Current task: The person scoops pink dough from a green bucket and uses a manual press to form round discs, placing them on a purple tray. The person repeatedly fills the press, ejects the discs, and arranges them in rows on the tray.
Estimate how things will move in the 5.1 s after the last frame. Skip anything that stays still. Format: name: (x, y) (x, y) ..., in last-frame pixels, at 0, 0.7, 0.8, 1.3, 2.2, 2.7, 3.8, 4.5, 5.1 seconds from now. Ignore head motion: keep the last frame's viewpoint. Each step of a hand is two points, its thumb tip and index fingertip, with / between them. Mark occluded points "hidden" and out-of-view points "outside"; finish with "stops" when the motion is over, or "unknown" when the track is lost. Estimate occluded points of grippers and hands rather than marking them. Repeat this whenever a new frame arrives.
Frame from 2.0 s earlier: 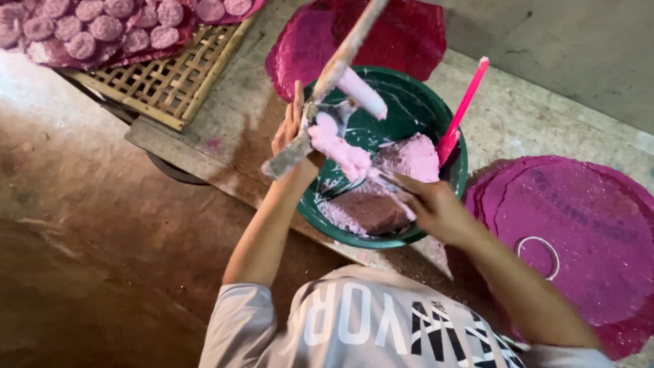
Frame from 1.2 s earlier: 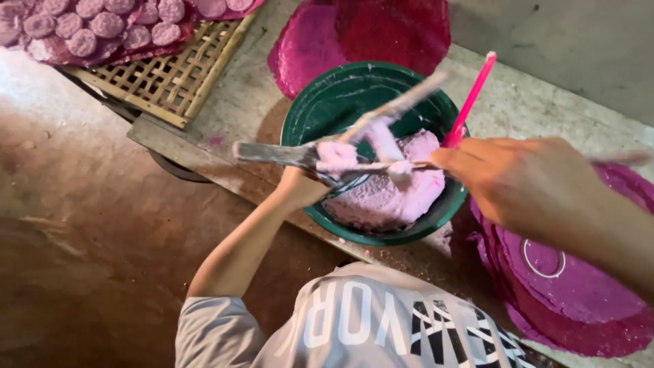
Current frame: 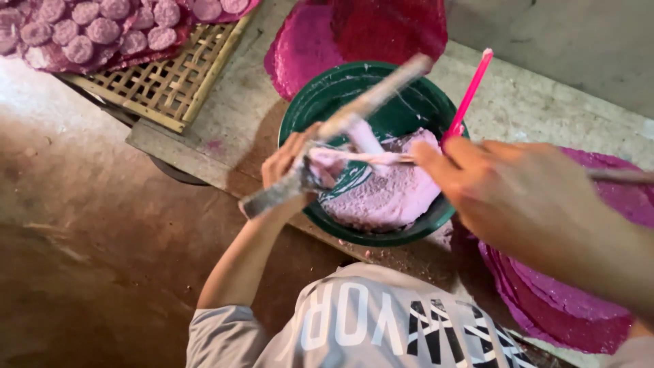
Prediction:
manual dough press with wooden handles and brass barrel: (322, 158) (294, 139) (312, 137) (323, 118) (546, 251) (629, 307) (644, 251) (641, 236) (601, 240)
wooden-handled dough knife: (450, 164) (438, 163) (381, 146) (380, 157) (409, 197) (424, 217) stops
left hand: (327, 153)/(317, 121) (317, 144)/(309, 128) (318, 135)/(300, 111) (337, 125)/(310, 86) (489, 269)/(510, 230) (614, 320)/(622, 304) (584, 169)/(600, 169) (583, 155)/(601, 163) (538, 162)/(555, 179)
right hand: (465, 177)/(443, 152) (436, 182)/(416, 149) (396, 166)/(381, 138) (394, 172)/(383, 143) outside/(650, 175) (653, 346)/outside outside outside (649, 275)/(611, 290)

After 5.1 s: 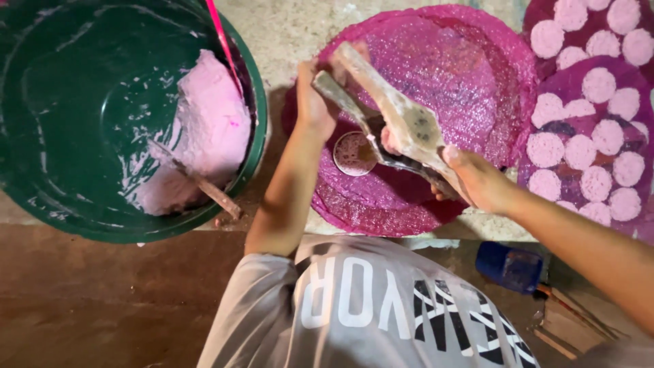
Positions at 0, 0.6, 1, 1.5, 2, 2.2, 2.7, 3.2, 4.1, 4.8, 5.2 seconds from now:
manual dough press with wooden handles and brass barrel: (401, 131) (513, 162) (565, 173) (595, 172) (620, 212) (627, 234) (632, 246) (629, 236) (627, 241) (623, 224) (606, 218)
white ring mold: (355, 153) (355, 153) (355, 153) (355, 153) (355, 153) (404, 166) (407, 166) (416, 163) (415, 121) (415, 121) (399, 120)
round purple mesh tray: (417, 120) (417, 120) (394, 126) (405, 134) (433, 133) stops
small piece of pink dough: (355, 154) (355, 154) (355, 154) (355, 154) (355, 154) (355, 154) (355, 154) (355, 154) (388, 163) (251, 136) (165, 119)
left hand: (311, 64)/(335, 78) (348, 161)/(354, 129) (303, 130)/(289, 112) (323, 117)/(313, 98) (393, 157)/(380, 116) (431, 184)/(422, 145) (423, 165)/(422, 160) (418, 194)/(421, 128) (404, 178)/(416, 167) (253, 149)/(230, 111) (392, 136)/(395, 126)
right hand: (451, 150)/(431, 175) (533, 221)/(484, 173) (548, 233)/(541, 190) (574, 217)/(574, 175) (577, 248)/(595, 218) (577, 269)/(593, 234) (584, 281)/(588, 243) (587, 276)/(588, 234) (583, 278)/(583, 235) (571, 259)/(587, 223) (566, 263)/(570, 216)

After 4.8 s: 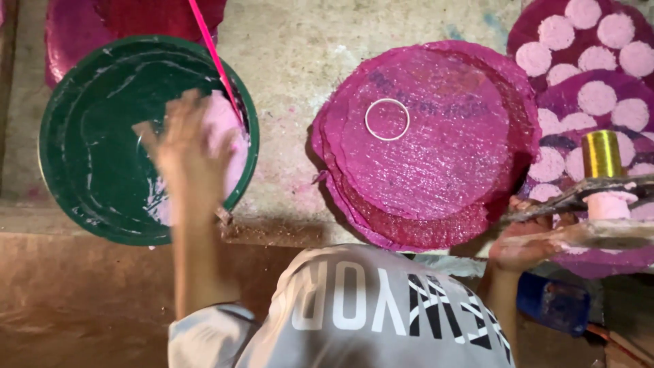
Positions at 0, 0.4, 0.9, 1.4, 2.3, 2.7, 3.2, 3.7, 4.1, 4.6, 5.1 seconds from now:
manual dough press with wooden handles and brass barrel: (608, 206) (587, 201) (544, 181) (405, 116) (376, 99) (392, 113) (383, 98) (472, 136) (545, 179) (382, 273) (274, 334)
white ring mold: (387, 120) (379, 117) (371, 139) (371, 139) (371, 139) (371, 139) (371, 139) (378, 151) (384, 103) (367, 106) (367, 106)
small piece of pink dough: (252, 143) (186, 132) stops
left hand: (235, 133)/(213, 99) (374, 133)/(377, 123) (361, 118)/(361, 97) (315, 48)/(344, 52) (302, 43)/(322, 55) (324, 54)/(341, 63) (312, 39)/(335, 49) (372, 181)/(372, 115) (389, 135)/(378, 59) (388, 278)/(398, 255) (248, 320)/(263, 311)
right hand: (557, 244)/(575, 209) (549, 247)/(556, 203) (540, 226)/(506, 187) (456, 117)/(451, 164) (413, 112)/(418, 134) (431, 120)/(444, 160) (419, 112)/(425, 134) (490, 190)/(454, 166) (548, 239)/(507, 206) (452, 303)/(468, 247) (320, 364)/(345, 322)

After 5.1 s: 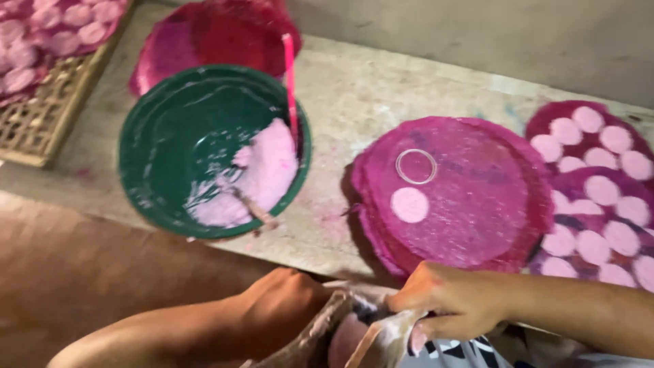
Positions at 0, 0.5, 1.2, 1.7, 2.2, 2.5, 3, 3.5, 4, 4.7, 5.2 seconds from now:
manual dough press with wooden handles and brass barrel: (353, 332) (195, 197) (143, 171) (140, 173) (136, 169) (81, 141) (183, 171) (172, 163) (178, 159) (168, 155) (148, 153)
wooden-handled dough knife: (248, 204) (256, 193) (268, 175) (280, 157) (263, 201) (281, 165) (263, 177) (257, 182) (245, 165) (228, 159) (254, 142)
left hand: (317, 321)/(331, 316) (180, 241)/(196, 230) (160, 181)/(149, 171) (160, 176)/(141, 159) (161, 176)/(132, 153) (108, 150)/(53, 123) (187, 188)/(174, 149) (159, 165)/(160, 134) (190, 173)/(179, 134) (179, 175)/(161, 130) (153, 157)/(124, 116)
right hand: (422, 347)/(423, 332) (282, 140)/(270, 142) (244, 202)/(244, 175) (268, 165)/(274, 165) (250, 204)/(247, 198) (272, 171)/(265, 161) (194, 190)/(184, 180) (193, 188)/(190, 177) (173, 170)/(173, 164) (144, 168)/(149, 160) (202, 162)/(191, 156)

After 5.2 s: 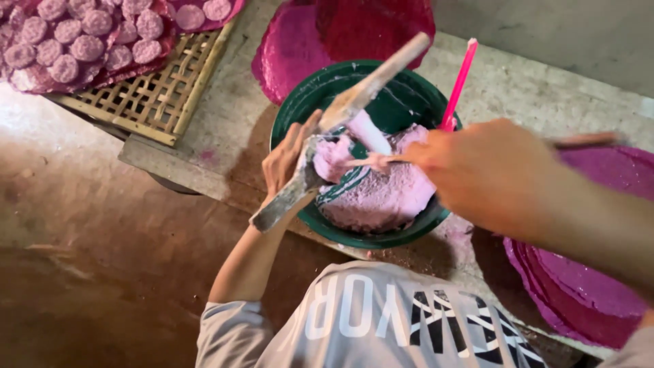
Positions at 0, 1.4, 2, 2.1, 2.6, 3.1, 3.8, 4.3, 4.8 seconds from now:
manual dough press with wooden handles and brass barrel: (329, 148) (272, 108) (484, 228) (512, 240) (596, 290) (643, 285) outside outside (648, 249)
wooden-handled dough knife: (470, 151) (367, 189) (404, 192) (410, 193) stops
white ring mold: (562, 190) (562, 190) (562, 190) (562, 190) (562, 190) (562, 190) (562, 190) (564, 227) (576, 223)
round purple mesh tray: (593, 243) (593, 243) (593, 243) (593, 243) (593, 243) (564, 231) (601, 230) (614, 218) (614, 218)
left hand: (330, 152)/(314, 108) (291, 124)/(274, 106) (448, 258)/(466, 229) (469, 267)/(480, 239) (616, 315)/(632, 299) (522, 177)/(506, 145) (525, 246)/(513, 192) (555, 250)/(553, 186) (596, 159)/(625, 159)
right hand: (441, 174)/(416, 164) (393, 205)/(373, 179) (604, 210)/(554, 151) (587, 246)/(626, 198) (626, 320)/(636, 285) outside/(609, 304) outside/(653, 307) outside/(638, 298) outside/(626, 292)

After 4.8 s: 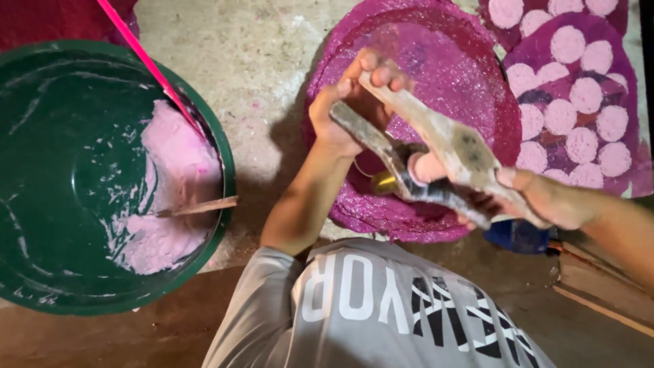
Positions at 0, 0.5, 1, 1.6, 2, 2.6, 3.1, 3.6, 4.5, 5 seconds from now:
manual dough press with wooden handles and brass barrel: (437, 162) (397, 146) (405, 124) (412, 118) (401, 117) (521, 137) (520, 137) (399, 102) (363, 77) (382, 77)
white ring mold: (372, 156) (372, 156) (372, 156) (372, 156) (372, 156) (386, 156) (366, 106) (356, 115) stops
left hand: (340, 88)/(369, 73) (304, 71)/(319, 70) (319, 48)/(333, 53) (324, 46)/(339, 49) (318, 38)/(341, 37) (383, 183)/(380, 104) (374, 124)/(337, 43) (285, 23)/(323, 30) (258, 10)/(286, 29) (283, 16)/(306, 31)
right hand: (493, 166)/(451, 190) (443, 157)/(433, 195) (447, 144)/(448, 173) (452, 134)/(452, 174) (441, 134)/(438, 161) (564, 189)/(491, 171) (559, 188)/(487, 173) (445, 100)/(437, 145) (405, 87)/(414, 110) (421, 84)/(434, 114)

